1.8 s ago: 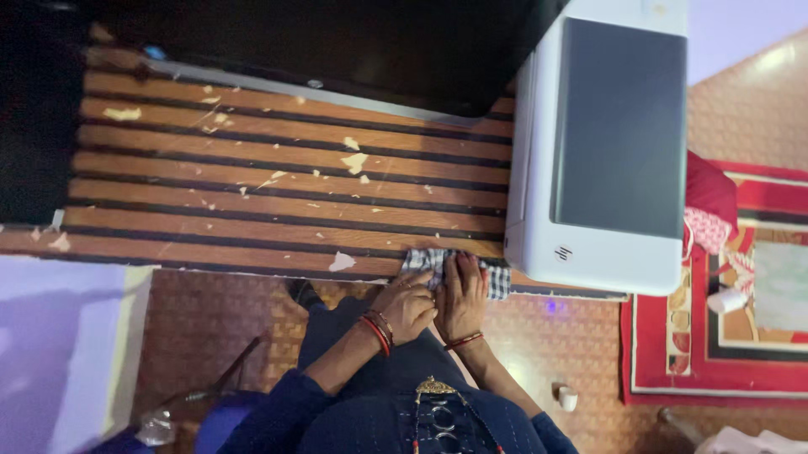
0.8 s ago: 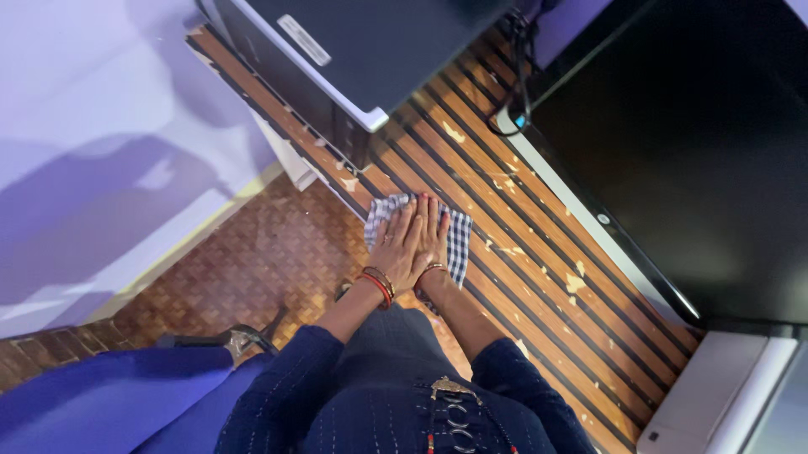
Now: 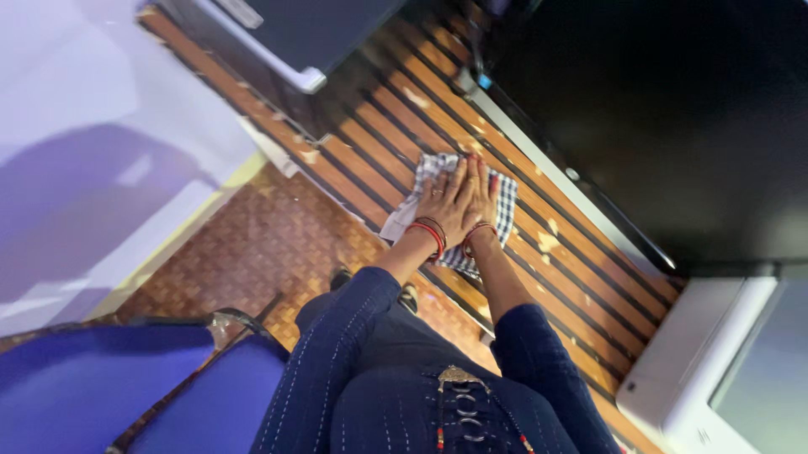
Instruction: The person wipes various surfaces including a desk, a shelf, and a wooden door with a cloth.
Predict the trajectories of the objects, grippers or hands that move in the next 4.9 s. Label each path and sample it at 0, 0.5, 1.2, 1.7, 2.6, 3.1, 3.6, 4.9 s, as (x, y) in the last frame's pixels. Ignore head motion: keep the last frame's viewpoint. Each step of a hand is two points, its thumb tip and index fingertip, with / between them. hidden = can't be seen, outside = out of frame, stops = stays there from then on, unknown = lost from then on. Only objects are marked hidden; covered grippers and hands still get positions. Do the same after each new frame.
black and white checkered cloth: (454, 208) (562, 337) (470, 253) (378, 178) (306, 160) (232, 102) (189, 59) (376, 215)
left hand: (476, 214)/(470, 176) (579, 363)/(597, 319) (486, 270)/(470, 230) (379, 176)/(357, 144) (315, 179)/(274, 155) (223, 91)/(187, 69) (163, 38)/(130, 21) (377, 229)/(348, 183)
right hand: (449, 192)/(463, 159) (544, 333)/(578, 305) (451, 257)/(457, 216) (360, 168)/(355, 133) (292, 174)/(270, 143) (207, 107)/(189, 58) (165, 63)/(136, 15) (344, 213)/(346, 173)

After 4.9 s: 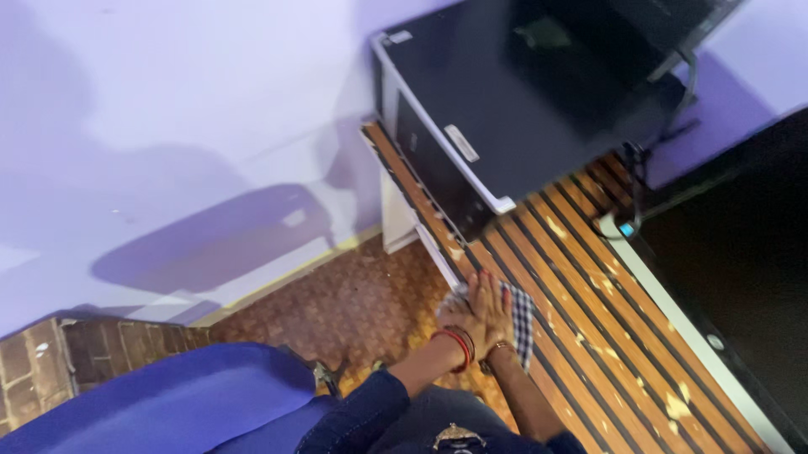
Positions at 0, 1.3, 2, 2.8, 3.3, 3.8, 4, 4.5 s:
black and white checkered cloth: (495, 322) outside (528, 292) (670, 450) outside outside (576, 391) (516, 314)
left hand: (497, 336)/(479, 287) outside/(667, 437) (529, 302)/(531, 264) outside/(698, 430) outside outside (583, 410)/(590, 368) (515, 325)/(517, 290)
right hand: (462, 310)/(475, 276) (625, 445)/(670, 425) (522, 278)/(542, 255) (662, 428)/(702, 425) outside outside (555, 385)/(595, 368) (495, 320)/(518, 293)

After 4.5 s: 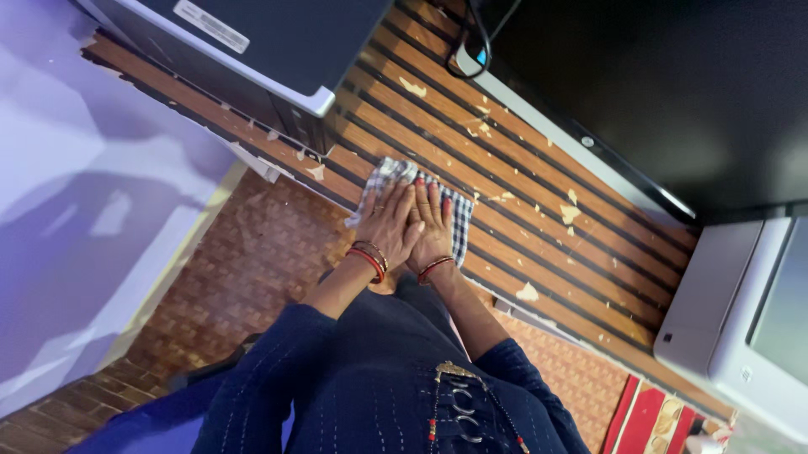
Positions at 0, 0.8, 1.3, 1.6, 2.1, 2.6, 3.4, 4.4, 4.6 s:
black and white checkered cloth: (417, 209) (421, 201) (413, 141) (412, 173) (420, 212) (456, 238) (579, 297) (588, 305) (588, 304)
left hand: (419, 223)/(408, 184) (428, 206)/(415, 169) (418, 124)/(403, 91) (419, 170)/(404, 134) (424, 219)/(412, 178) (458, 254)/(445, 213) (576, 308)/(576, 278) (555, 355)/(580, 289) (543, 335)/(583, 289)
right hand: (400, 224)/(411, 187) (409, 211)/(420, 170) (398, 141)/(408, 93) (402, 175)/(410, 133) (408, 219)/(417, 178) (440, 255)/(449, 215) (567, 299)/(591, 265) (570, 299)/(588, 272) (570, 300)/(591, 274)

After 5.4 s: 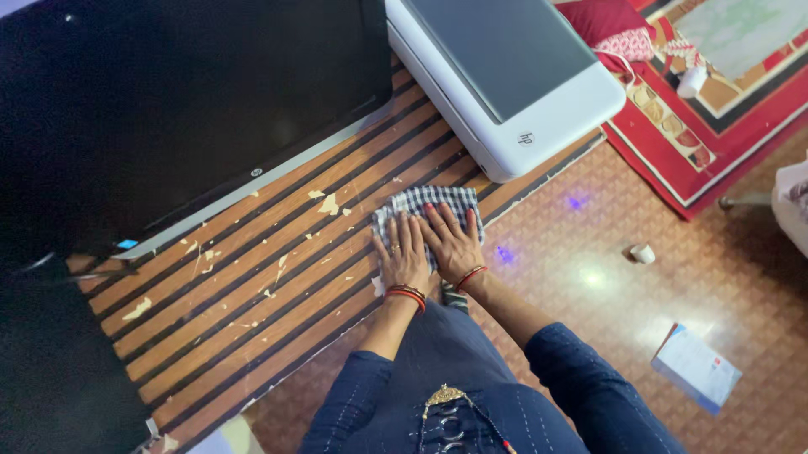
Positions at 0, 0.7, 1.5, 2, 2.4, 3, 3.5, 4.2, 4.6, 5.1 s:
black and white checkered cloth: (428, 224) (429, 225) (472, 250) (593, 291) (642, 293) (716, 236) (709, 209) outside outside outside
left hand: (427, 256)/(410, 218) (418, 255)/(412, 221) (468, 296)/(468, 252) (584, 320)/(605, 291) (641, 323)/(667, 298) (707, 255)/(746, 239) (696, 223)/(732, 210) outside outside outside
right hand: (436, 249)/(417, 217) (430, 248)/(421, 217) (484, 284)/(475, 246) (601, 332)/(601, 292) (647, 344)/(650, 298) (709, 283)/(728, 245) (709, 248)/(719, 213) outside outside outside

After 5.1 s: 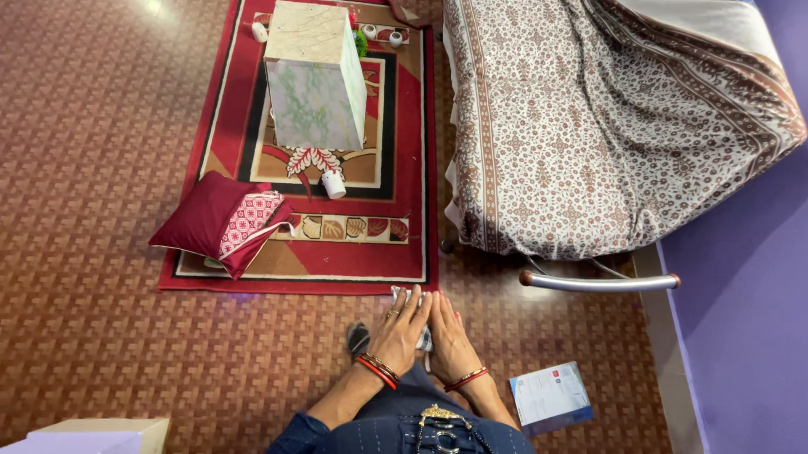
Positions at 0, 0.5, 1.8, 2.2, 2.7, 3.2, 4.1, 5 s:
black and white checkered cloth: (414, 315) (381, 272) (471, 93) (463, 27) outside outside outside outside
left hand: (415, 341)/(427, 294) (376, 286)/(383, 241) (466, 99)/(480, 65) (455, 33)/outside outside outside outside outside
right hand: (430, 344)/(435, 295) (409, 294)/(399, 245) (473, 121)/(489, 79) (471, 46)/(480, 10) (485, 5)/outside outside outside outside

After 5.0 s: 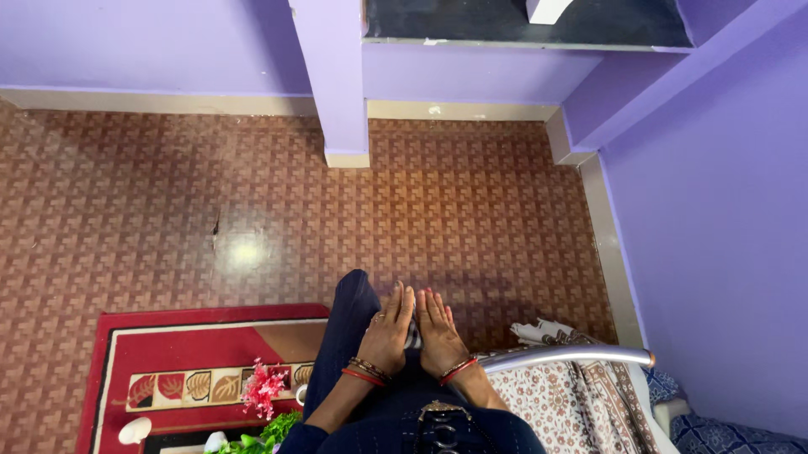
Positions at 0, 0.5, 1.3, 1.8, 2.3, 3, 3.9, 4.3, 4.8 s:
black and white checkered cloth: (414, 333) (390, 163) (416, 15) (402, 27) (419, 30) (493, 35) (397, 33) (436, 38) (400, 30)
left hand: (400, 335)/(407, 287) (377, 163)/(392, 121) (406, 21)/outside (404, 77)/(391, 48) (414, 75)/(410, 38) (477, 64)/(490, 35) (387, 73)/(386, 47) (417, 66)/(425, 47) (394, 62)/(389, 36)
right hand: (429, 337)/(422, 290) (396, 173)/(406, 134) (422, 27)/outside (406, 68)/(398, 30) (415, 69)/(419, 27) (484, 69)/(501, 28) (403, 59)/(396, 28) (440, 55)/(437, 30) (394, 52)/(392, 32)

